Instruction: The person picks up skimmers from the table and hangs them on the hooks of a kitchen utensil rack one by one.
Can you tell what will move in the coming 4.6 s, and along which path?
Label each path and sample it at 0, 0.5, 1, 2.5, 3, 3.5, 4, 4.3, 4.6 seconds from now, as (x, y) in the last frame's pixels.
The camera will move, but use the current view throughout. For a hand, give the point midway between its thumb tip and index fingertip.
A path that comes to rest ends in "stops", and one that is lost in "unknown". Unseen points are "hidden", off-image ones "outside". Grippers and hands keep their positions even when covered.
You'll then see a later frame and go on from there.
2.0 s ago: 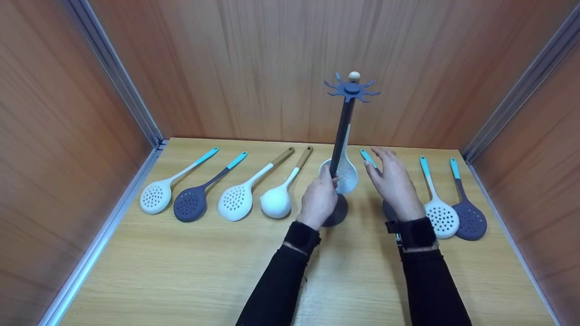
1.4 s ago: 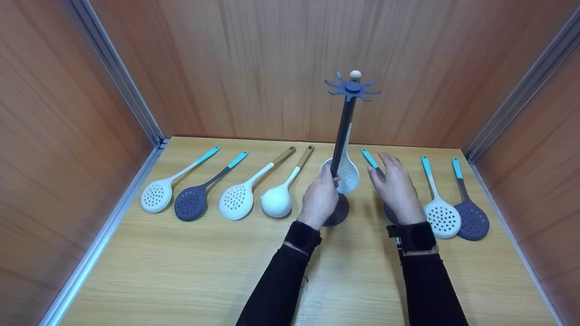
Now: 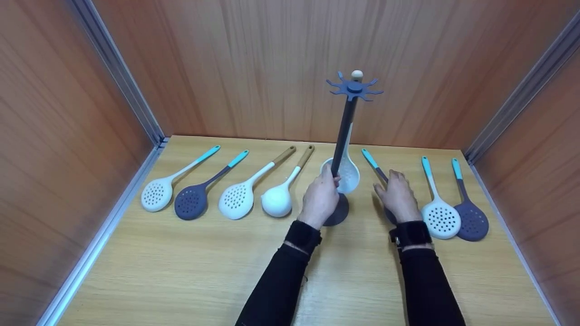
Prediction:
dark skimmer with turquoise handle: (391, 185) (390, 185) (388, 184) (396, 166) (401, 164) (404, 158) (404, 154) stops
right hand: (380, 177) (379, 183) (377, 183) (388, 166) (393, 161) (398, 156) (399, 152) (398, 149) (397, 146)

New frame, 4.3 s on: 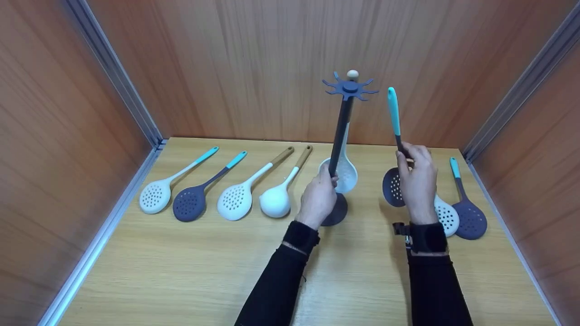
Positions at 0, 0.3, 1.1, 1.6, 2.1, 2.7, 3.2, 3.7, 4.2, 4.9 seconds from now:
dark skimmer with turquoise handle: (401, 150) (401, 150) (402, 147) (401, 147) (398, 148) (398, 147) (390, 148) (380, 149) (370, 151) (362, 150)
right hand: (395, 148) (395, 146) (397, 141) (395, 143) (393, 146) (394, 146) (387, 147) (377, 150) (367, 153) (360, 155)

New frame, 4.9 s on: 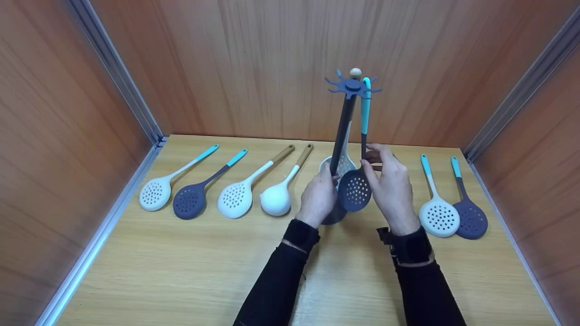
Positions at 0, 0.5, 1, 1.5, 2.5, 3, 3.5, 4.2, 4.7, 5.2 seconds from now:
right hand: (362, 154) (369, 153) (387, 152) (397, 156) (414, 172) (417, 180) (418, 185) (418, 188) (418, 188) (419, 182)

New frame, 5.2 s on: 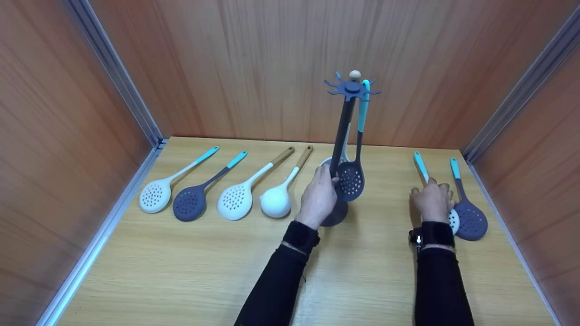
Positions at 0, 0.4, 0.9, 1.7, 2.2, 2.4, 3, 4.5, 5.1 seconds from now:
white skimmer with turquoise handle: (432, 190) (429, 187) (427, 181) (429, 171) (431, 167) (430, 165) (429, 162) (422, 155) (414, 151)
right hand: (418, 184) (416, 178) (417, 170) (422, 160) (424, 156) (424, 156) (423, 153) (414, 144) (407, 142)

